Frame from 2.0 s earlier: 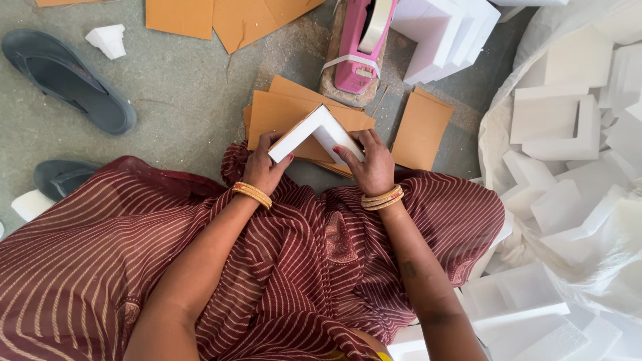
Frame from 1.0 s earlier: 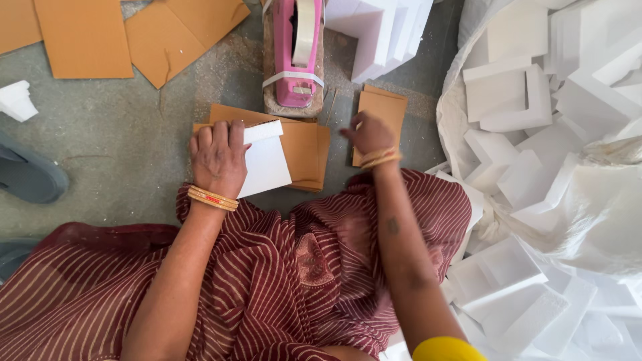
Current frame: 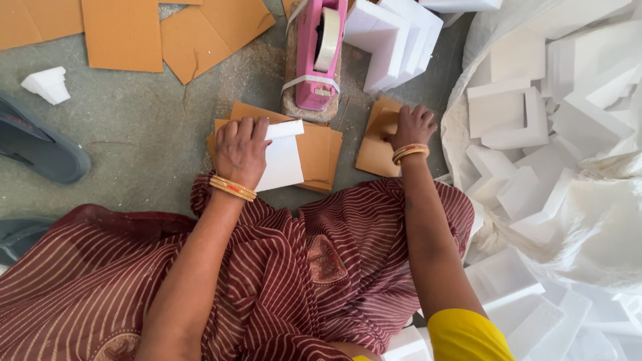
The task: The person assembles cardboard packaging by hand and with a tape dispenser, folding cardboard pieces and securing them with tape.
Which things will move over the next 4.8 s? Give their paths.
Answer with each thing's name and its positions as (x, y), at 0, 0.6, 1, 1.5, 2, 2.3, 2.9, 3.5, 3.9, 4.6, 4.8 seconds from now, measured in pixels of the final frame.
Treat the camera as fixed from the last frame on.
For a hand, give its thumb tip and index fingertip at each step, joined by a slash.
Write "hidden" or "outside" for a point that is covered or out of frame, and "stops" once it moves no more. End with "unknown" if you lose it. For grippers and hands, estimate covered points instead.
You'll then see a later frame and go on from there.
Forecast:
white L-shaped foam corner: (277, 150) (276, 144) (272, 129) (271, 128) (279, 126) (280, 129) (293, 131) (314, 134) stops
small brown cardboard piece: (383, 140) (303, 178) (268, 172) (267, 159) (274, 155) (272, 160) (281, 162) (303, 161) stops
left hand: (270, 141)/(263, 119) (272, 134)/(268, 112) (274, 131)/(266, 117) (266, 137)/(260, 108) (274, 139)/(263, 112) (274, 139)/(268, 115) (285, 139)/(286, 114) (303, 139)/(301, 118) (297, 139)/(293, 113) (297, 140)/(299, 117) (294, 137)/(300, 116)
right hand: (387, 138)/(406, 112) (337, 170)/(328, 161) (287, 142)/(273, 132) (283, 145)/(283, 112) (257, 195)/(263, 153) (261, 194)/(265, 156) (281, 193)/(278, 153) (298, 195)/(295, 161) (296, 193)/(293, 156) (334, 76)/(329, 86) (338, 84)/(335, 95)

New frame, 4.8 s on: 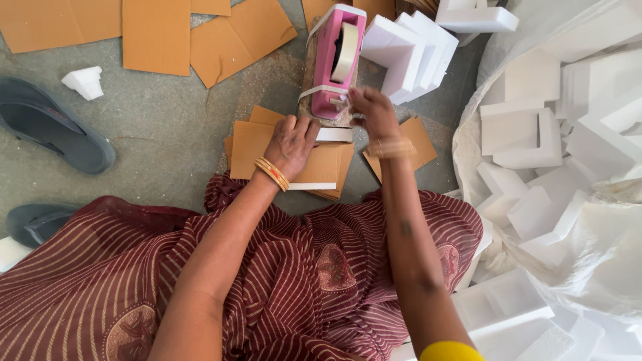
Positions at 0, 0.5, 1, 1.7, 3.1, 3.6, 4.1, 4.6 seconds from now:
white L-shaped foam corner: (325, 137) (328, 135) (332, 135) (327, 149) (313, 105) (315, 133) (319, 133) (325, 131)
small brown cardboard piece: (317, 162) (315, 162) (321, 162) (320, 169) (313, 139) (302, 164) (312, 164) (316, 162)
left hand: (308, 140)/(315, 120) (318, 142)/(318, 121) (306, 140)/(321, 119) (308, 151)/(318, 133) (286, 132)/(268, 111) (312, 183)/(311, 190) (310, 140)/(310, 114) (304, 138)/(306, 123)
right hand: (353, 92)/(350, 102) (332, 151)/(331, 155) (341, 150)/(356, 130) (338, 115)/(350, 92) (337, 147)/(339, 138) (327, 156)/(325, 121) (326, 148)/(322, 122) (343, 78)/(340, 90)

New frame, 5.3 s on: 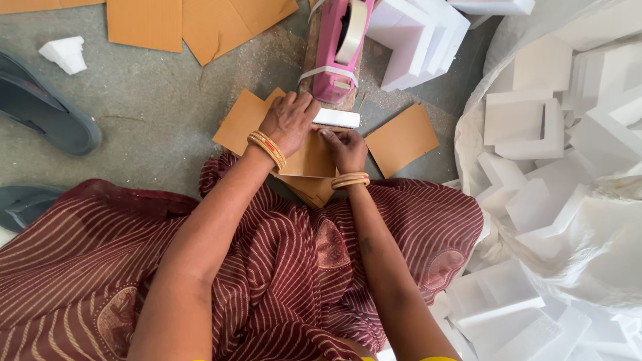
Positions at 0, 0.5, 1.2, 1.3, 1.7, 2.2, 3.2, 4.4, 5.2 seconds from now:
white L-shaped foam corner: (329, 118) (328, 120) (325, 126) (323, 129) (319, 153) (307, 105) (334, 124) (335, 120) (328, 133)
long folded brown cardboard sheet: hidden hidden hidden (322, 121) (318, 137) hidden hidden hidden (334, 124)
small brown cardboard piece: (313, 152) (315, 153) (314, 156) (312, 157) (313, 168) (311, 138) (320, 157) (327, 144) (326, 158)
left hand: (312, 126)/(311, 108) (298, 128)/(312, 109) (295, 135)/(312, 115) (297, 131)/(312, 116) (299, 146)/(309, 130) (281, 133)/(263, 113) (312, 127)/(312, 98) (317, 127)/(314, 95) (310, 141)/(308, 108)
right hand: (323, 133)/(333, 137) (339, 135)/(358, 96) (335, 99)/(354, 68) (331, 101)/(351, 74) (324, 136)/(337, 106) (330, 146)/(334, 131) (331, 140)/(338, 118) (326, 137)/(325, 148) (343, 104)/(352, 81)

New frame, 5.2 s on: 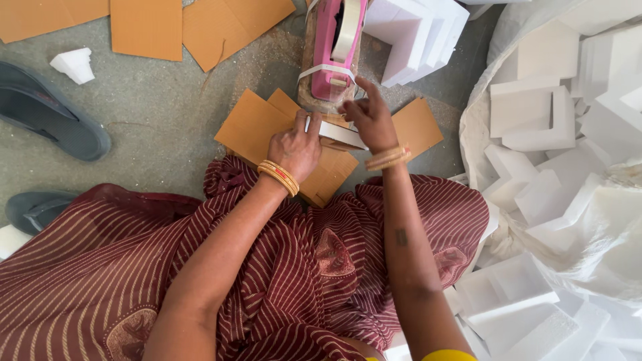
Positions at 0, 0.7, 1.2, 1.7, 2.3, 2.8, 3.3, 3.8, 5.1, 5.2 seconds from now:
white L-shaped foam corner: (333, 132) (331, 145) (327, 166) (307, 120) (330, 119) (345, 111) (358, 181) hidden hidden hidden
long folded brown cardboard sheet: (339, 123) (326, 133) (323, 141) hidden hidden hidden hidden hidden hidden hidden
small brown cardboard piece: (331, 158) (325, 171) (321, 190) (309, 134) (332, 143) (341, 139) (357, 189) hidden hidden hidden
white L-shaped foam corner: (399, 32) (399, 32) (399, 32) (399, 32) (399, 32) (399, 32) (399, 32) (399, 32) (326, 164) (311, 162)
left hand: (315, 142)/(312, 108) (315, 149)/(316, 123) (308, 163)/(316, 141) (278, 133)/(267, 115) (268, 165)/(267, 149) (262, 157)/(263, 142) (259, 147)/(259, 133) (259, 146)/(257, 127) (268, 129)/(244, 109) (266, 124)/(243, 107)
right hand: (347, 103)/(356, 79) (331, 117)/(349, 87) (321, 141)/(338, 110) (341, 141)/(329, 127) (352, 158)/(373, 122) (368, 143)/(386, 119) (383, 159)/(374, 139) (576, 7)/outside (365, 157)/(357, 141) (351, 155)/(344, 137)

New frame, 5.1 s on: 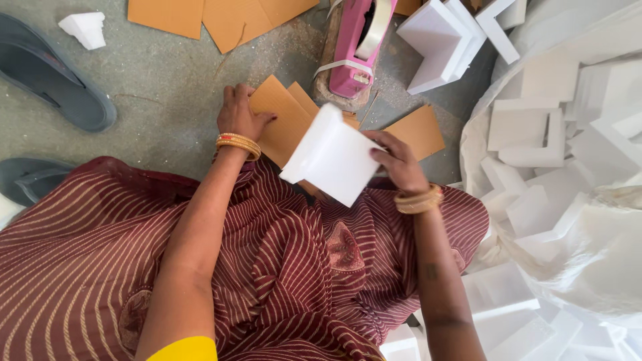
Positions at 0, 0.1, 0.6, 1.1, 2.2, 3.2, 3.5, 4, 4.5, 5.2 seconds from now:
white L-shaped foam corner: (333, 155) (317, 153) (331, 154) (335, 152) (331, 144) (337, 131) (336, 134) (329, 127) (329, 123) (331, 114)
long folded brown cardboard sheet: (279, 120) (276, 116) (287, 108) (308, 125) hidden (352, 99) hidden hidden hidden hidden
small brown cardboard piece: (415, 134) (415, 134) (415, 134) (415, 134) (415, 134) (413, 134) (425, 131) (344, 161) (331, 162) (326, 149)
left hand: (274, 116)/(251, 92) (273, 110)/(251, 91) (338, 135)/(310, 109) (308, 149)/(311, 119) (312, 134)/(306, 113) (314, 120)/(319, 102) (319, 117)/(322, 103) (317, 118)/(320, 101) (321, 123)/(324, 97) (316, 129)/(317, 98)
right hand: (373, 152)/(365, 135) (358, 149)/(352, 130) (362, 153)/(361, 139) (353, 158)/(363, 123) (343, 147)/(341, 140) (409, 139)/(450, 117) (444, 134)/(451, 125) (369, 148)/(354, 136) (354, 154)/(342, 137) (331, 135)/(337, 107)

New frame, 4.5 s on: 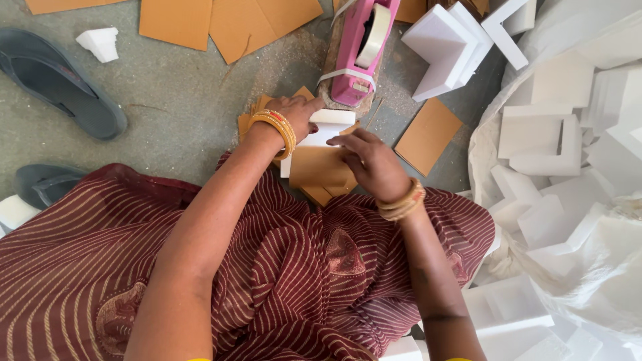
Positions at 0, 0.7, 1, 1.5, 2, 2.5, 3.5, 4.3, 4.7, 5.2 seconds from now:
white L-shaped foam corner: (323, 130) (324, 121) (328, 124) (327, 126) (328, 126) (336, 125) (342, 125) (343, 131) (341, 133) (339, 135)
small brown cardboard piece: (319, 166) (316, 155) (311, 153) (309, 155) (305, 154) (316, 153) (325, 151) (329, 157) stops
left hand: (316, 130)/(319, 105) (312, 136)/(312, 105) (316, 135)/(313, 108) (314, 134)/(312, 113) (314, 134)/(318, 109) (312, 127)/(319, 110) (325, 130)/(330, 110) stops
right hand: (347, 160)/(334, 143) (325, 141)/(330, 114) (306, 178)/(313, 149) (300, 183)/(307, 143) (298, 180)/(307, 140) (304, 177)/(318, 146) (340, 152)/(336, 153) (375, 140)/(379, 110) (352, 99)/(371, 75) (344, 111)/(370, 76)

